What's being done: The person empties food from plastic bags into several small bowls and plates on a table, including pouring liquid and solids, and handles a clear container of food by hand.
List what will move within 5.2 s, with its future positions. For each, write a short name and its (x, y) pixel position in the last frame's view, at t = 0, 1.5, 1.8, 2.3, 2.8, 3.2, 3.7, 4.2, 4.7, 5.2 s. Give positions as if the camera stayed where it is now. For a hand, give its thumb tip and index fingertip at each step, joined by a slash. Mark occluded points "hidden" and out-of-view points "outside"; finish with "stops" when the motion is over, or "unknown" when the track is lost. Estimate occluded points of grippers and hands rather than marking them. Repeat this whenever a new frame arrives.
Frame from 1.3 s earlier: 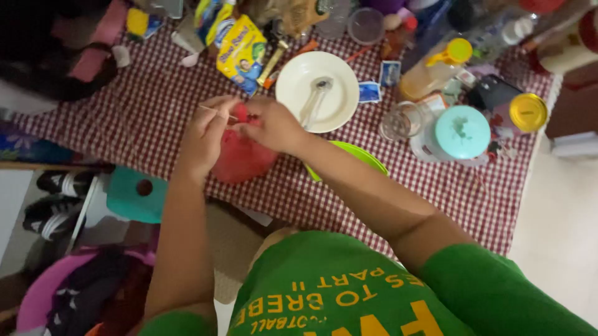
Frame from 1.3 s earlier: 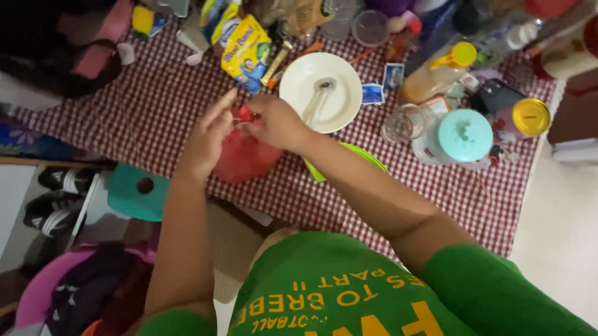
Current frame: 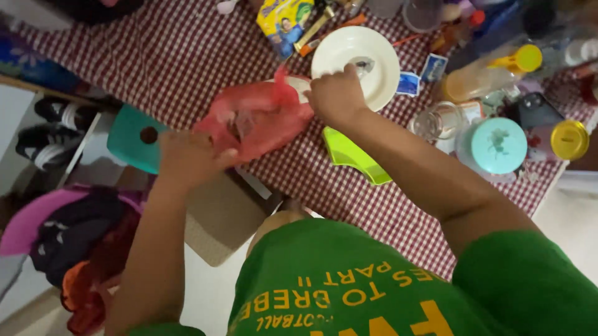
red plastic bag: (254, 119) (273, 111) (280, 112) (279, 119) (277, 131) (281, 123) (276, 124) (309, 149) stops
clear bag of brown fried food: hidden (253, 97) (252, 93) (223, 65) (162, 66) (187, 79) (197, 76) (330, 120) (379, 195) (383, 206)
left hand: (234, 150)/(208, 158) (224, 87)/(225, 86) (223, 82)/(226, 74) (158, 39)/(160, 40) (118, 58)/(123, 65) (152, 69)/(156, 67) (160, 57)/(167, 48) (310, 51)/(322, 43) (385, 150)/(384, 152) (381, 191)/(382, 178)
right hand: (303, 96)/(310, 97) (309, 117)/(301, 97) (316, 129)/(306, 123) (313, 135)/(310, 130) (290, 155)/(272, 133) (319, 99)/(318, 94) (308, 98)/(305, 85) (355, 140)/(340, 104) (396, 187)/(404, 176) (392, 195)/(391, 192)

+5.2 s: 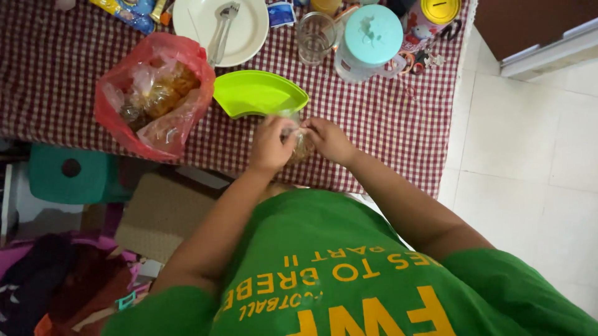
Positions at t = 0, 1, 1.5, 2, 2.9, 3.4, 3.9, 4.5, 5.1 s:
clear bag of brown fried food: (298, 147) (296, 159) (295, 161) (294, 160) (292, 160) (291, 161) (296, 159) (295, 162) (297, 157)
left hand: (291, 132)/(288, 119) (299, 142)/(294, 144) (301, 150)/(293, 144) (300, 142)/(294, 140) (299, 142)/(293, 140) (299, 145)/(288, 152) (299, 141)/(294, 144) (304, 144)/(291, 137) (299, 146)/(293, 144)
right hand: (303, 133)/(303, 131) (307, 145)/(304, 139) (304, 149)/(304, 142) (302, 146)/(300, 138) (300, 146)/(299, 139) (305, 151)/(301, 142) (300, 142)/(304, 135) (305, 155)/(302, 142) (305, 147)/(305, 142)

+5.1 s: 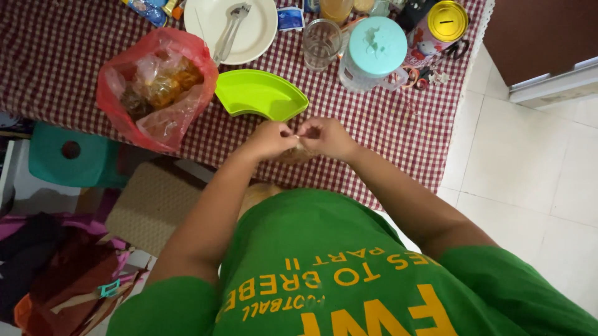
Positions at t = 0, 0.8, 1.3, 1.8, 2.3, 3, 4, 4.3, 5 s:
clear bag of brown fried food: (294, 153) (293, 156) (288, 160) (296, 153) (296, 161) (304, 157) (267, 99) (253, 76) (280, 66)
left hand: (297, 142)/(291, 140) (294, 142)/(290, 140) (301, 139)/(285, 133) (301, 145)/(283, 149) (298, 145)/(287, 147) (303, 147)/(303, 144) (228, 107)/(267, 101) (246, 93)/(245, 72) (268, 74)/(275, 41)
right hand: (303, 143)/(303, 139) (300, 142)/(301, 136) (297, 148)/(297, 137) (306, 149)/(301, 139) (305, 148)/(301, 142) (314, 148)/(307, 138) (348, 57)/(343, 50) (325, 111)/(310, 109) (303, 118)/(296, 102)

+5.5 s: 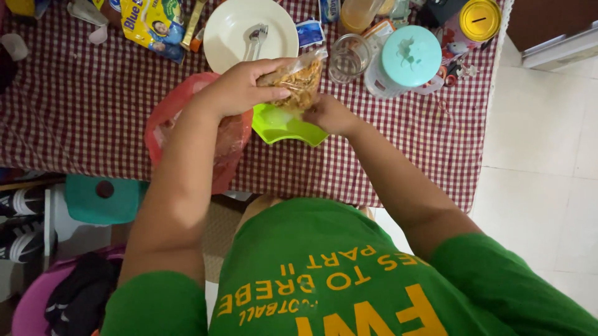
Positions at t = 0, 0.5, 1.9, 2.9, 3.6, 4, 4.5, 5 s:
clear bag of brown fried food: (297, 84) (301, 90) (294, 100) (254, 131) (338, 52) (336, 49) (322, 65) (330, 70)
left hand: (281, 98)/(292, 62) (283, 97)/(294, 70) (285, 79)/(289, 49) (246, 94)/(235, 56) (234, 93)/(232, 66) (255, 92)/(247, 60) (287, 63)/(286, 65) (312, 80)/(302, 53)
right hand: (307, 120)/(302, 110) (307, 120)/(314, 110) (287, 124)/(284, 97) (279, 124)/(265, 113) (320, 105)/(318, 97) (320, 105)/(317, 94) (320, 113)/(313, 105) (319, 96)/(309, 86)

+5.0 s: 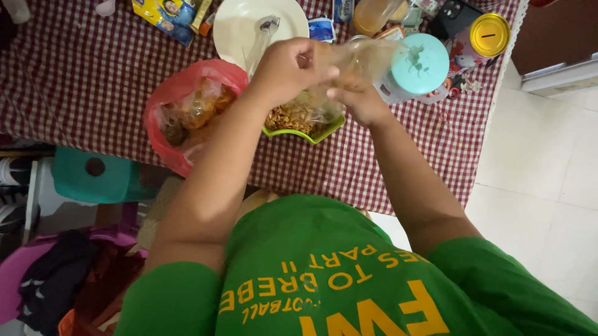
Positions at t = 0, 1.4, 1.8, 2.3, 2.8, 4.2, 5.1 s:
clear bag of brown fried food: (348, 70) (343, 67) (337, 67) (323, 75) (322, 74) (206, 66) (215, 136)
left hand: (331, 77)/(323, 50) (308, 82)/(313, 76) (295, 82)/(299, 76) (289, 77)/(293, 74) (291, 77)/(294, 68) (178, 129)/(117, 112) (172, 144)/(160, 145)
right hand: (332, 95)/(323, 85) (331, 94)/(325, 72) (327, 95)/(324, 86) (325, 105)/(325, 97) (318, 94)/(318, 84) (237, 57)/(236, 39) (229, 131)/(223, 125)

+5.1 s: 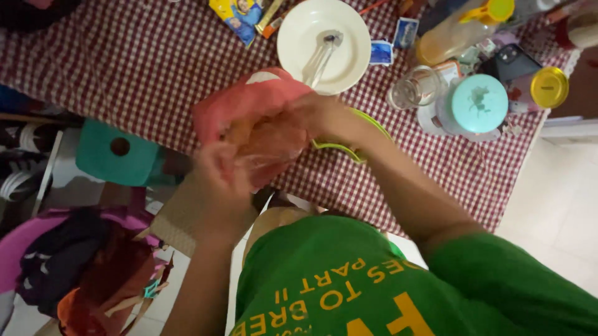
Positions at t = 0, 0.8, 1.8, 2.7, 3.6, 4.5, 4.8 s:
red plastic bag: (254, 126) (245, 125) (245, 125) (245, 125) (237, 100) (227, 105) (227, 105)
clear bag of brown fried food: (273, 145) (251, 136) stops
lime green curved bowl: (350, 138) (348, 127) (283, 40) (166, 41) (156, 43) stops
clear bag of yellow food: hidden hidden hidden hidden hidden (293, 101) (357, 129)
left hand: (244, 151)/(231, 149) (301, 137)/(292, 134) (180, 49)/(195, 68) (134, 71)/(121, 66) (189, 100)/(179, 62) (271, 111)/(275, 79) (356, 113)/(343, 117)
right hand: (286, 142)/(278, 134) (395, 140)/(391, 130) (359, 47)/(350, 32) (218, 31)/(214, 19) (239, 87)/(231, 63) (334, 48)/(337, 51) (396, 67)/(401, 74)

